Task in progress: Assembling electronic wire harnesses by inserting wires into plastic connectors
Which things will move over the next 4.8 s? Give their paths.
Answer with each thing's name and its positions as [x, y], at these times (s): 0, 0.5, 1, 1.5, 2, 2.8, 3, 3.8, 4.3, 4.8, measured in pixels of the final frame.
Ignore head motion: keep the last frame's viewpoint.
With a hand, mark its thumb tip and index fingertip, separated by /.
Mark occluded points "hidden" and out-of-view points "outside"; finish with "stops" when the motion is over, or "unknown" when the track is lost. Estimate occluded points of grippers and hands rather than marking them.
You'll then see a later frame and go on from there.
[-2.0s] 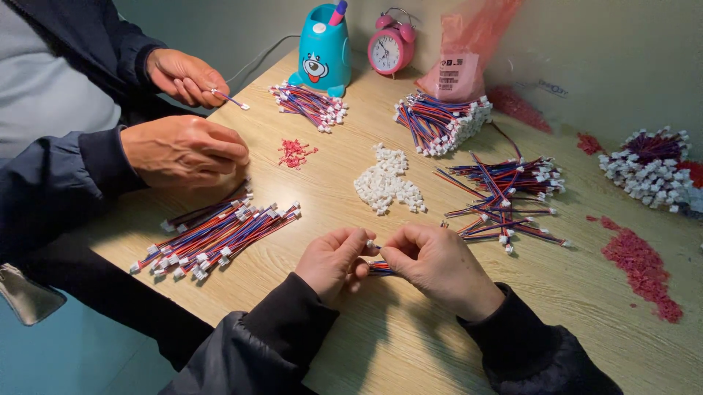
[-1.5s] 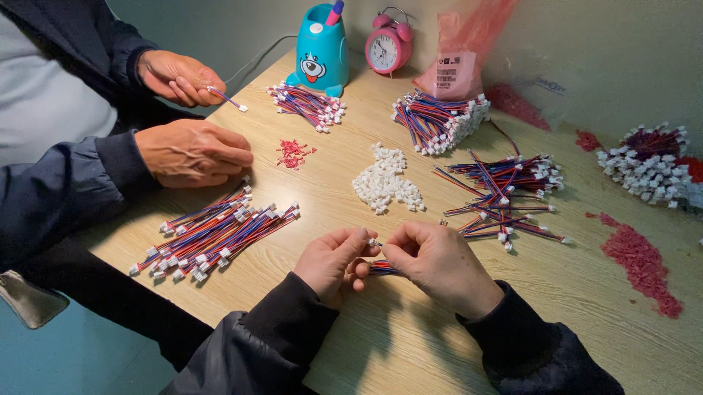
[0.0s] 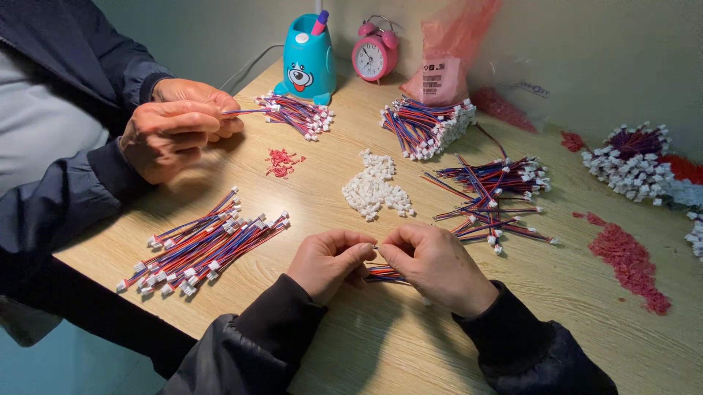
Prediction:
multicolored wire harness: [379, 248] [377, 240] [372, 239] [373, 240] [372, 241] [392, 324] stops
multicolored wire harness: hidden hidden hidden hidden hidden [399, 287] [399, 287] [413, 264] [496, 286] [450, 272]
left hand: [373, 248]/[374, 241] [365, 237]/[370, 235] [362, 235]/[360, 227] [360, 237]/[359, 225] [363, 240]/[361, 225] [348, 306]/[352, 302] [389, 292]/[387, 280] [404, 266]/[397, 262] [410, 251]/[406, 254] [421, 254]/[421, 232]
right hand: [381, 251]/[383, 255] [379, 238]/[371, 240] [376, 247]/[377, 249] [379, 246]/[383, 250] [374, 245]/[377, 250] [442, 279]/[443, 268] [440, 265]/[439, 257] [425, 274]/[429, 266] [550, 288]/[532, 293] [448, 256]/[437, 254]

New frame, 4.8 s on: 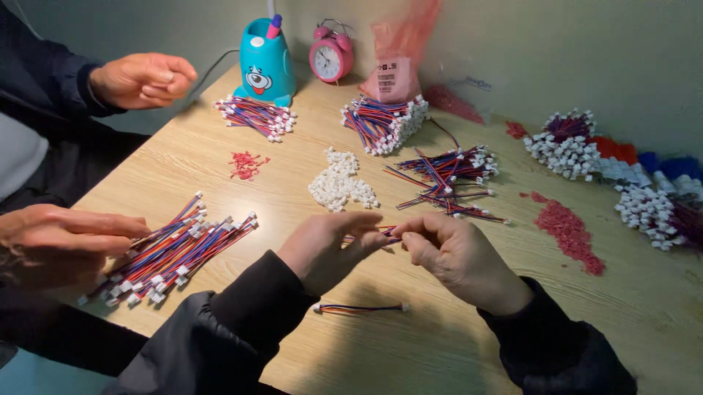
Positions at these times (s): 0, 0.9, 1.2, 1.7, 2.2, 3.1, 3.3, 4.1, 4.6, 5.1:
multicolored wire harness: [389, 237] [381, 243] [375, 235] [357, 240] [348, 238] [342, 240] [344, 239] [342, 234] [337, 239] [333, 244]
left hand: [382, 239]/[383, 220] [369, 247]/[373, 249] [338, 240]/[341, 242] [361, 248]/[362, 247] [339, 234]/[342, 230] [347, 239]/[347, 239] [347, 244]/[349, 246] [327, 222]/[325, 222] [332, 219]/[326, 223] [330, 227]/[334, 218]
right hand: [407, 239]/[397, 238] [390, 250]/[385, 227] [416, 240]/[414, 213] [366, 247]/[367, 253] [377, 239]/[376, 243] [366, 248]/[360, 251] [361, 248]/[360, 252] [368, 245]/[365, 247] stops

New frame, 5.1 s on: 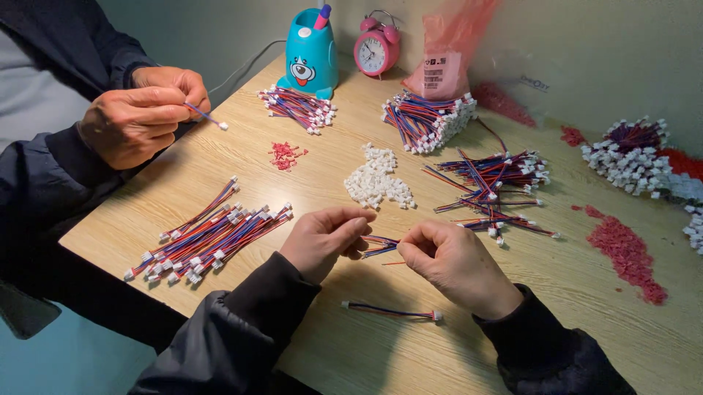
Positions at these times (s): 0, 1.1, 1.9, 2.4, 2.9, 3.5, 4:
multicolored wire harness: [387, 247] [393, 239] [391, 229] [388, 230] [381, 227] [381, 229] [370, 226]
small white plastic connector: hidden [384, 238] [382, 230] [385, 235] [381, 230] [374, 226] [372, 228]
left hand: [366, 224]/[370, 215] [381, 229]/[383, 236] [378, 220]/[384, 228] [383, 225]/[388, 232] [379, 223]/[383, 229] [373, 219]/[376, 226] [369, 218]/[366, 212]
right hand: [402, 249]/[402, 252] [400, 246]/[402, 250] [398, 232]/[401, 242] [398, 243]/[398, 246] [392, 233]/[390, 237] [387, 231]/[383, 223] [387, 236]/[388, 243]

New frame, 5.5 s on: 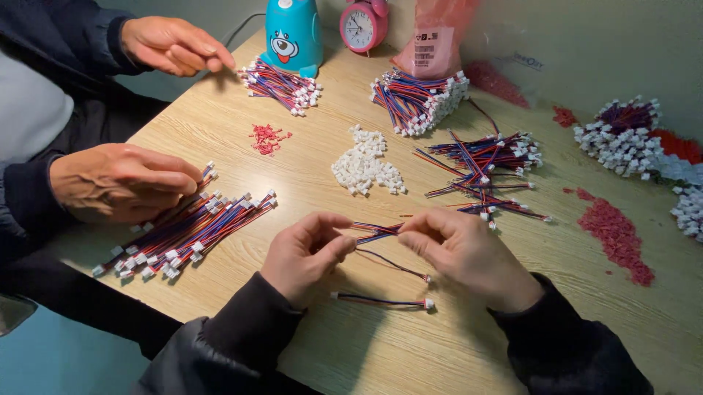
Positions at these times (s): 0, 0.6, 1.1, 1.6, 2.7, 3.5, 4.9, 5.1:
multicolored wire harness: [376, 229] [381, 227] [410, 228] [392, 216] [386, 229] [385, 226] stops
left hand: [354, 238]/[350, 223] [354, 234]/[354, 225] [400, 228]/[407, 235] [349, 220]/[349, 222] [376, 229]/[376, 224] [377, 223]/[377, 222] [377, 220]/[374, 227] [377, 222]/[374, 229]
right hand: [405, 233]/[398, 235] [408, 234]/[409, 231] [407, 234]/[399, 219] [435, 216]/[429, 213] [396, 230]/[398, 241] [391, 226]/[396, 243] stops

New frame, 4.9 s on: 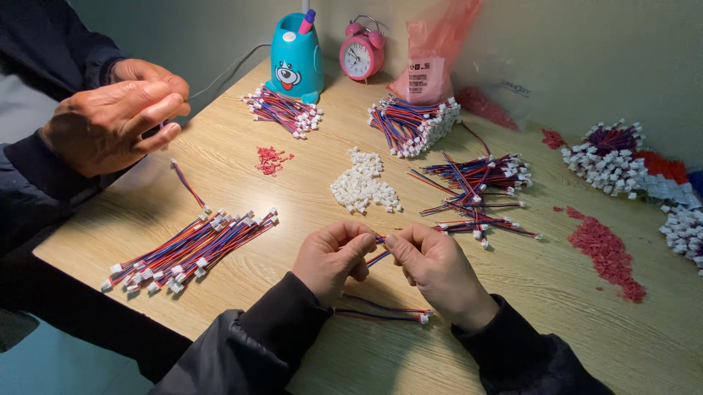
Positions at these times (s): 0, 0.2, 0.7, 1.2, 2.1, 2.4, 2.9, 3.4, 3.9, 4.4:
left hand: [373, 236]/[371, 243] [373, 237]/[371, 244] [368, 235]/[368, 238] [368, 235]/[369, 241] [337, 210]/[336, 195] [359, 217]/[358, 212] [356, 231]/[354, 225] [354, 232]/[360, 226] [354, 234]/[361, 229] [359, 238]/[363, 234]
right hand: [386, 240]/[391, 255] [387, 240]/[391, 254] [387, 238]/[391, 254] [385, 242]/[384, 253] [396, 237]/[393, 243] [393, 240]/[391, 246] [393, 243]/[391, 248] [377, 240]/[378, 245] stops

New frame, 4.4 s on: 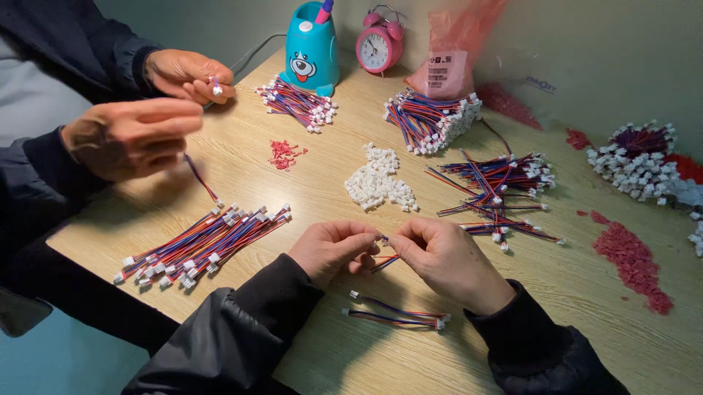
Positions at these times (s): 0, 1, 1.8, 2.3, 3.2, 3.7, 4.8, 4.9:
multicolored wire harness: [386, 240] [386, 240] [387, 240] [387, 242] [371, 226] [372, 228] [374, 233] [375, 234]
small white plastic connector: [378, 238] [373, 238] [374, 242] [375, 243] [361, 221] [361, 222] [365, 226] [365, 227]
left hand: [375, 238]/[377, 235] [369, 234]/[375, 233] [370, 238]/[376, 234] [372, 238]/[377, 233] [357, 218]/[360, 209] [355, 220]/[360, 210] [360, 224]/[361, 210] [361, 224]/[361, 210]
right hand: [393, 239]/[394, 248] [396, 244]/[396, 247] [393, 248]/[393, 252] [393, 250]/[393, 254] [374, 226]/[379, 229] [376, 225]/[381, 229] [378, 230]/[385, 233] [379, 229]/[387, 232]

